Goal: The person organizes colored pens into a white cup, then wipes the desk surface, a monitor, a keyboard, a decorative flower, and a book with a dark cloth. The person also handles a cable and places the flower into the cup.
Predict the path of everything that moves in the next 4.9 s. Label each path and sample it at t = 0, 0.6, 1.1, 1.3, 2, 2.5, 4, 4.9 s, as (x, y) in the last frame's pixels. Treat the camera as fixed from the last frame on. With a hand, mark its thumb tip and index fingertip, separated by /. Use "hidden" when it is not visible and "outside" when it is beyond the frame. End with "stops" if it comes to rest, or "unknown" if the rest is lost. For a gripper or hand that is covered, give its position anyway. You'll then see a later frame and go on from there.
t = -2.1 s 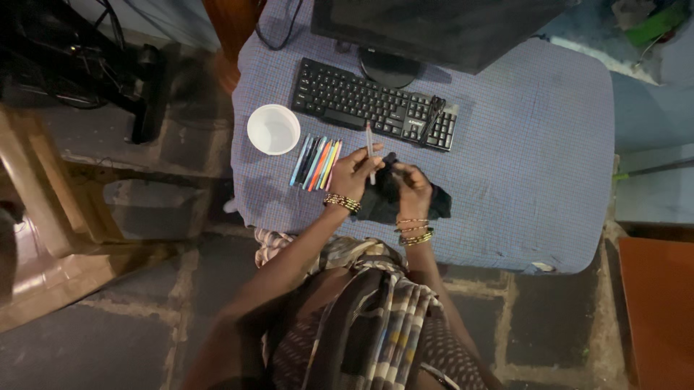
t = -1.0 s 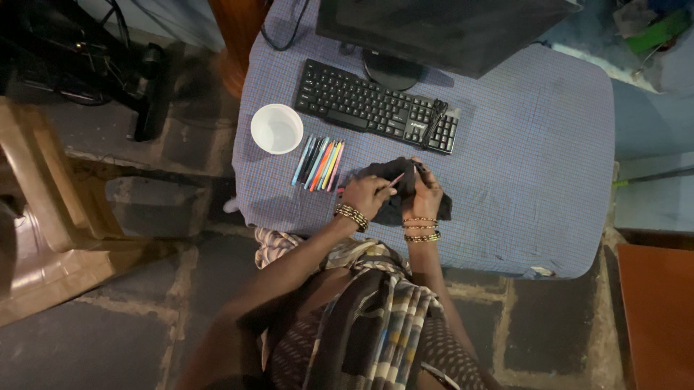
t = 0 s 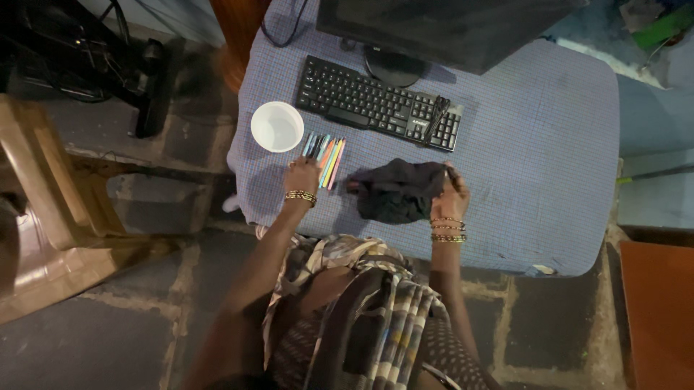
dark cloth: (399, 191) (396, 189) (404, 190) (405, 189) (417, 191) (410, 191) stops
pink pen: (337, 164) (337, 164) (337, 164) (337, 164) (337, 164) (331, 162) (270, 129) (270, 129)
yellow pen: (333, 164) (333, 164) (333, 164) (333, 164) (333, 164) (333, 164) (333, 164) (303, 115)
left hand: (319, 170)/(312, 167) (316, 164)/(308, 160) (306, 159)/(303, 155) (285, 161)/(269, 140) (274, 161)/(264, 136) (262, 177)/(251, 154) (271, 160)/(267, 153) (267, 162)/(265, 154)
right hand: (445, 175)/(450, 168) (446, 188)/(449, 176) (367, 193)/(375, 167) (377, 203)/(371, 180) (380, 181)/(379, 165) (327, 160)/(338, 160) (336, 152)/(345, 148) (305, 119)/(308, 113)

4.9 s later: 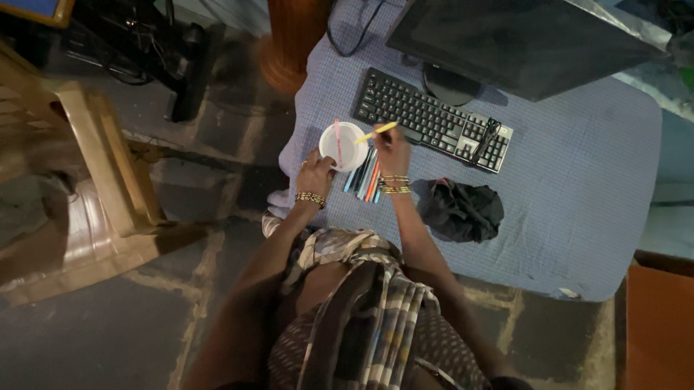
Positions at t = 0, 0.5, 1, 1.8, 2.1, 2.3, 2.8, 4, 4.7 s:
yellow pen: (376, 132) (343, 144) stops
sky blue pen: (378, 186) (378, 186) (384, 181) (368, 138) (345, 144) stops
peach pen: (374, 180) (374, 180) (374, 180) (374, 180) (374, 180) (374, 180) (387, 169) (348, 140) (348, 140)
right hand: (376, 135)/(379, 129) (384, 149)/(389, 144) (382, 173)/(392, 176) (367, 142)/(373, 141) (377, 147)/(384, 143) (379, 167)/(388, 170) (383, 172)/(387, 176) (370, 174)/(378, 176) (377, 177)/(380, 178)

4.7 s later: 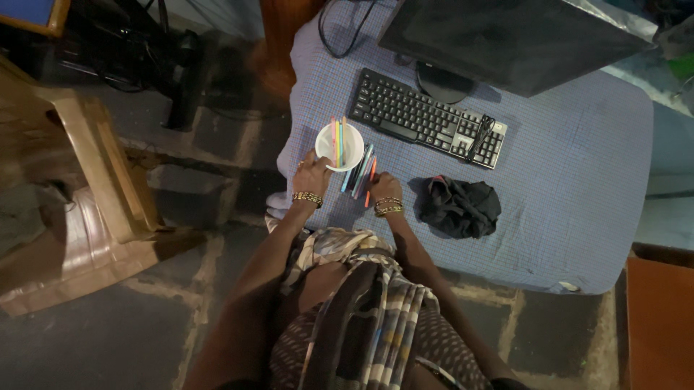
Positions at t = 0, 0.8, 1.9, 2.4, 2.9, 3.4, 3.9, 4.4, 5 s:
red-orange pen: (371, 182) (343, 139) stops
gray-blue pen: (363, 175) (363, 175) (367, 177) (384, 137) (347, 138) stops
gray pen with pink tip: (360, 173) (360, 173) (360, 173) (360, 173) (360, 173) (361, 177) (361, 182) (378, 133) (348, 135)
right hand: (373, 177)/(376, 178) (365, 148)/(369, 143) (373, 175)/(377, 175) (382, 144)/(386, 143) (368, 145)/(373, 140) (363, 168)/(370, 169) (363, 173)/(370, 175) (379, 137)/(384, 136) (367, 142)/(373, 136)

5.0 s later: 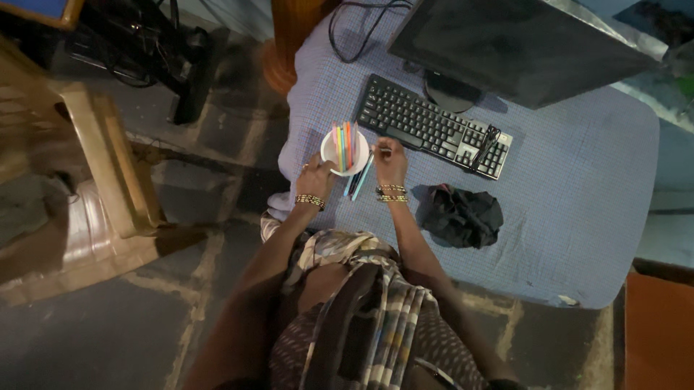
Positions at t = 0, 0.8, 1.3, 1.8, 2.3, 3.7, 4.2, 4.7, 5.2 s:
light blue pen: (362, 178) (369, 175) (371, 132) (331, 144) stops
black pen: (355, 183) (355, 183) (355, 183) (355, 183) (355, 183) (355, 182) (360, 181) (387, 152) (342, 149)
left hand: (333, 176)/(334, 169) (337, 175)/(335, 168) (337, 179)/(322, 144) stops
right hand: (374, 149)/(381, 142) (369, 172)/(372, 179) (368, 143)/(372, 139) (362, 147)/(364, 142) (360, 170)/(369, 171) (360, 169)/(367, 176) (359, 172)/(372, 177) (391, 152)/(392, 157) (365, 153)/(368, 147)

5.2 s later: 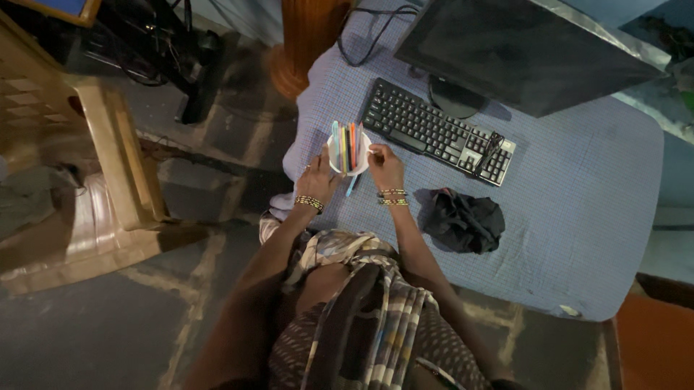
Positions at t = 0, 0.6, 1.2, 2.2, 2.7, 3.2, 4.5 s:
dark blue pen: (355, 184) (356, 186) (357, 186) (374, 130) (348, 70) stops
blue-capped pen: (351, 185) (351, 185) (351, 185) (351, 185) (351, 185) (364, 180) (336, 66)
right hand: (370, 155)/(372, 149) (356, 180)/(366, 180) (359, 178)/(365, 184) (368, 149)/(374, 147) (376, 162)/(380, 159) (365, 178)/(371, 179) (377, 176)/(381, 172)

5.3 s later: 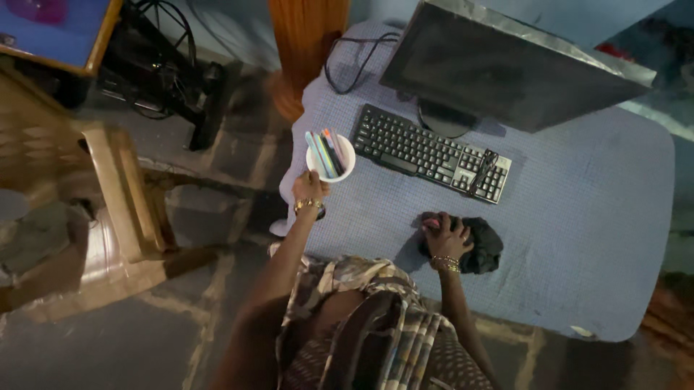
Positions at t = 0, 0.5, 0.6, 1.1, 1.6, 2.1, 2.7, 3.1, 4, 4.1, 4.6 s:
dark cloth: (463, 243) (461, 242) (462, 243) (451, 240) (461, 228) (463, 185) (456, 203) (474, 223) (478, 241) stops
white cup: (331, 158) (339, 106) (339, 105) (333, 104) stops
left hand: (314, 169)/(320, 179) (324, 118)/(332, 126) (324, 116)/(330, 124) (349, 179)/(329, 161) (374, 219)/(368, 190) (375, 221)/(370, 192) (376, 220)/(370, 190) (375, 220)/(369, 191) (369, 170)/(375, 169) stops
right hand: (423, 228)/(444, 213) (426, 226)/(447, 215) (425, 229)/(450, 216) (424, 238)/(457, 217) (468, 214)/(480, 209) (426, 179)/(454, 152) (433, 197)/(429, 185) (458, 221)/(458, 209) (486, 196)/(493, 194) (484, 196)/(496, 194) (483, 197)/(490, 200)

